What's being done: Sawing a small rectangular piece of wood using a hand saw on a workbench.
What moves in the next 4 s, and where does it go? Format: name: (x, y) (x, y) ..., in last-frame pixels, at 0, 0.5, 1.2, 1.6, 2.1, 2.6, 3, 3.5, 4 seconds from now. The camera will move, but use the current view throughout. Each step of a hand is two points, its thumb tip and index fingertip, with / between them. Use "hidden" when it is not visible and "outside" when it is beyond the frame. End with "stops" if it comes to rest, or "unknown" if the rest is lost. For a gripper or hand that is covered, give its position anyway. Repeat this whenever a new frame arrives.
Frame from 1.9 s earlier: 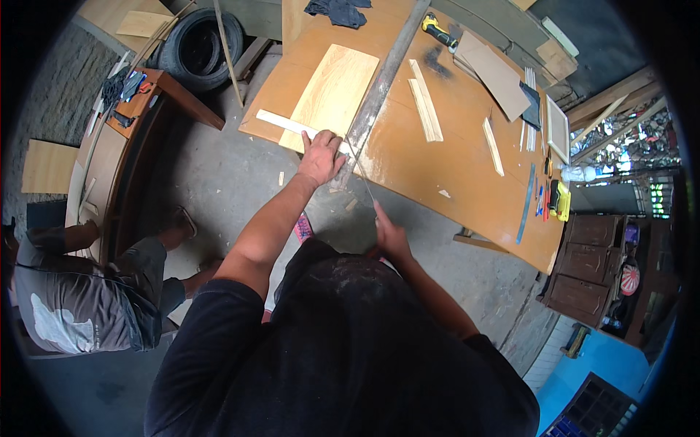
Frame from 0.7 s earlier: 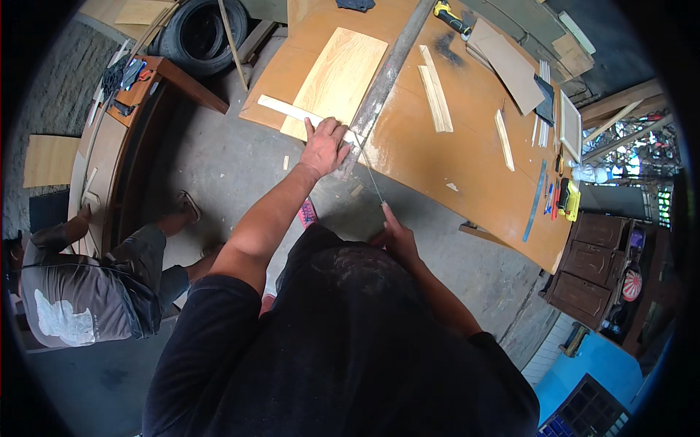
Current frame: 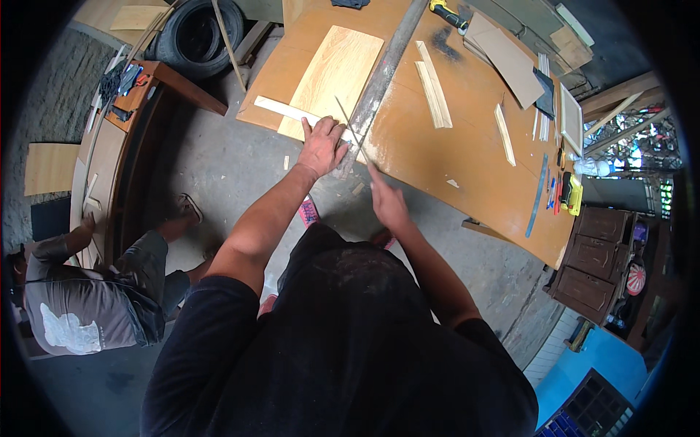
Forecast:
hand saw with black handle: (362, 150) (365, 154) (360, 142) (373, 179) (381, 192) (379, 193) (365, 153) (359, 140) (362, 144)
right hand: (375, 191)/(373, 169) (378, 197)/(375, 173) (372, 183)/(371, 161) (381, 217)/(380, 194) (385, 228)/(384, 206) (384, 229)/(384, 206) (375, 196)/(374, 174) (372, 180)/(370, 156) (373, 186)/(371, 165)

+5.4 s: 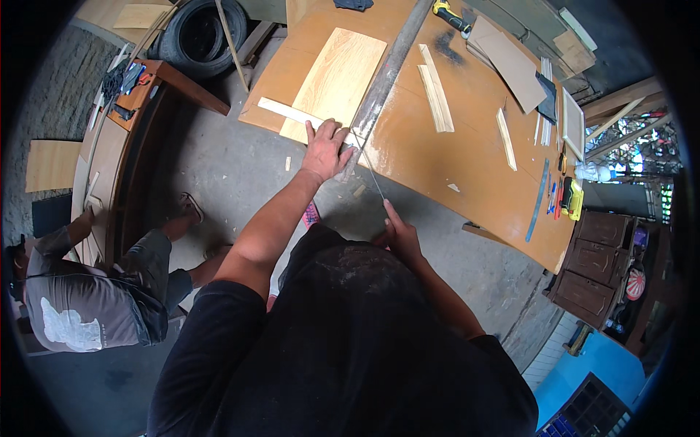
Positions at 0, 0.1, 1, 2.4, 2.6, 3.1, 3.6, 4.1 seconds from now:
narrow pale wooden strip: (305, 119) (304, 119) hidden (327, 127) stops
hand saw with black handle: (378, 187) (376, 184) (359, 142) (387, 193) (386, 191) (390, 207) (382, 182) (373, 149)
right hand: (386, 222)/(385, 201) (383, 216)/(382, 196) (373, 184)/(371, 162) (391, 230)/(392, 209) (392, 229)/(392, 208) (394, 239)/(395, 218) (388, 216)/(387, 195) (382, 193)/(382, 171)

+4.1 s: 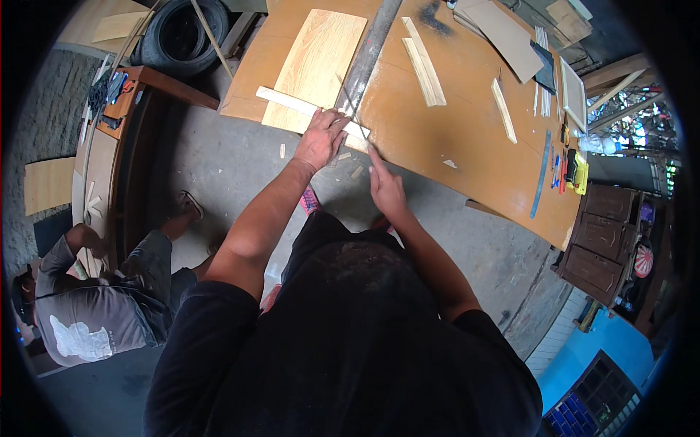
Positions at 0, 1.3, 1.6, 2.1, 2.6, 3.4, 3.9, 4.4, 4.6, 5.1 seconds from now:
hand saw with black handle: (362, 130) (364, 137) (382, 182) (383, 187) (372, 158) (385, 187) (379, 177) (375, 143) (419, 175) (465, 148)
left hand: (345, 134)/(349, 120) (343, 135)/(348, 120) (343, 135)/(349, 120) (343, 134)/(348, 120) (343, 134)/(348, 119) (344, 135)/(349, 121) (343, 134)/(348, 119) (343, 135)/(349, 121) (344, 134)/(349, 119) (329, 94)/(324, 84)
right hand: (375, 175)/(374, 152) (376, 179)/(375, 159) (388, 216)/(388, 196) (388, 220)/(387, 199) (381, 196)/(380, 175) (391, 221)/(391, 199) (386, 212)/(385, 191) (377, 173)/(382, 150) (406, 202)/(418, 182) (456, 178)/(468, 166)

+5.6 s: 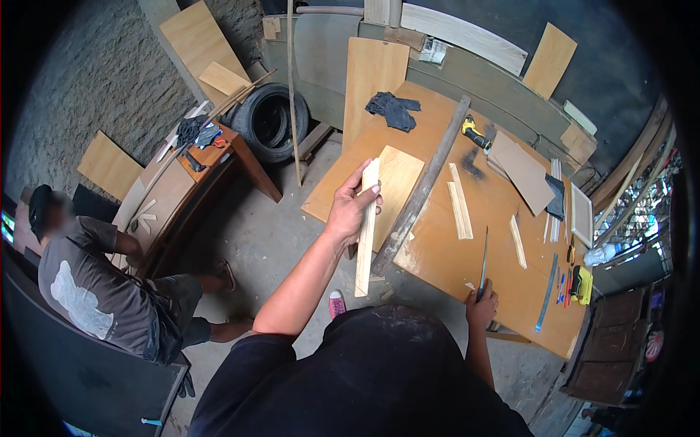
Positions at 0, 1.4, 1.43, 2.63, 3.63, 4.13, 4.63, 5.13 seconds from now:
narrow pale wooden strip: (366, 227) (403, 241) (404, 243) (361, 246) (362, 250) (367, 255) (364, 263) (368, 262)
hand saw with black handle: (483, 273) (483, 277) (483, 277) (482, 273) (480, 273) (480, 274) (416, 269) (409, 259)
left hand: (379, 188)/(373, 163) (325, 204)/(326, 202) (323, 207)/(324, 206) (377, 248)/(383, 234) (380, 253)/(384, 237) (378, 249)/(377, 235) (383, 252)/(383, 236) (390, 245)/(394, 232)
right hand: (475, 293)/(490, 279) (463, 260)/(455, 261) (466, 261)/(457, 262) (471, 297)/(483, 285) (471, 294)/(481, 287) (471, 296)/(479, 288) (415, 294)/(420, 278) (406, 292)/(411, 272)

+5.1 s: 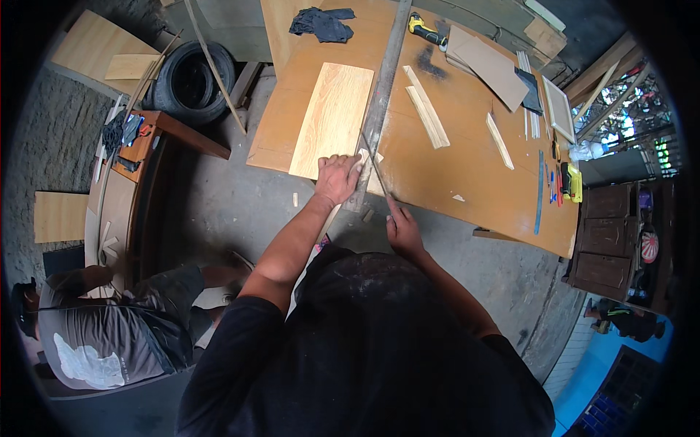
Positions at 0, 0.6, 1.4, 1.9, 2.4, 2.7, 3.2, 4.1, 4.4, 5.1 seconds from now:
hand saw with black handle: (384, 184) (396, 195) (433, 163) (438, 169) (436, 169) (428, 167) (390, 193) (376, 189) stops
right hand: (390, 219)/(389, 196) (396, 232)/(400, 211) (421, 191)/(431, 172) (425, 195)/(435, 177) (423, 199)/(433, 179) (418, 197)/(426, 178) (393, 221)/(397, 196) (380, 229)/(381, 204) stops

